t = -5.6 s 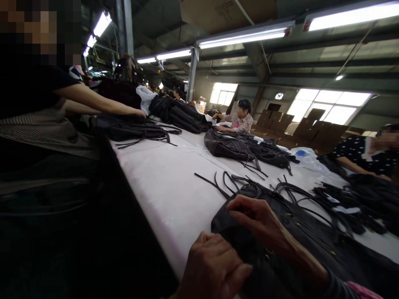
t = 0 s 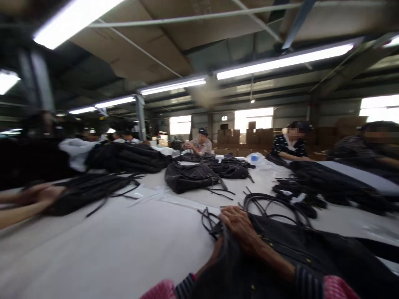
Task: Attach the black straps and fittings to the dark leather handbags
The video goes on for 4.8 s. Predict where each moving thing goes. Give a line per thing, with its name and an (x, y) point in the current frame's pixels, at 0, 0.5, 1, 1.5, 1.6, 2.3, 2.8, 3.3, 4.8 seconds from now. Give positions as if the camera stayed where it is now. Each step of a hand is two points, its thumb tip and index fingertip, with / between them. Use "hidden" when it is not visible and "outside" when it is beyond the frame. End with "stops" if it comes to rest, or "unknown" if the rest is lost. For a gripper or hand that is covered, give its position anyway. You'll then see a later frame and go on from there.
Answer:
dark leather handbag with gold fittings: (240, 274) (239, 287) outside outside outside (256, 257) (251, 255) (252, 248) (236, 227)
right hand: (222, 225)/(217, 223) (233, 225)/(222, 218) (236, 210)/(233, 211) (242, 220)/(237, 211) (241, 221)/(238, 211) (248, 213)/(244, 213) (246, 210)/(245, 212) (241, 209)/(240, 206) (232, 210)/(230, 208)

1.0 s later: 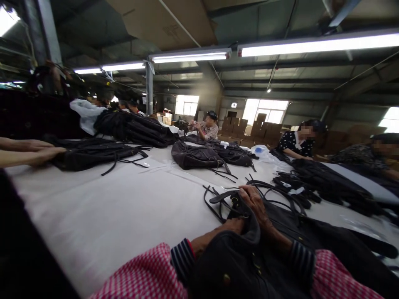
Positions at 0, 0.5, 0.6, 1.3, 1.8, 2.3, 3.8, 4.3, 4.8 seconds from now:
dark leather handbag with gold fittings: (240, 262) (243, 261) (241, 258) (252, 227) (248, 226) (249, 221) (238, 203) (231, 192) (235, 231)
right hand: (242, 189)/(237, 189) (246, 197)/(241, 190) (246, 198)/(242, 190) (251, 193)/(248, 193) (249, 191)/(248, 192) (245, 189)/(244, 187) (237, 189)/(235, 187) (235, 190)/(231, 194) (236, 192)/(235, 201)

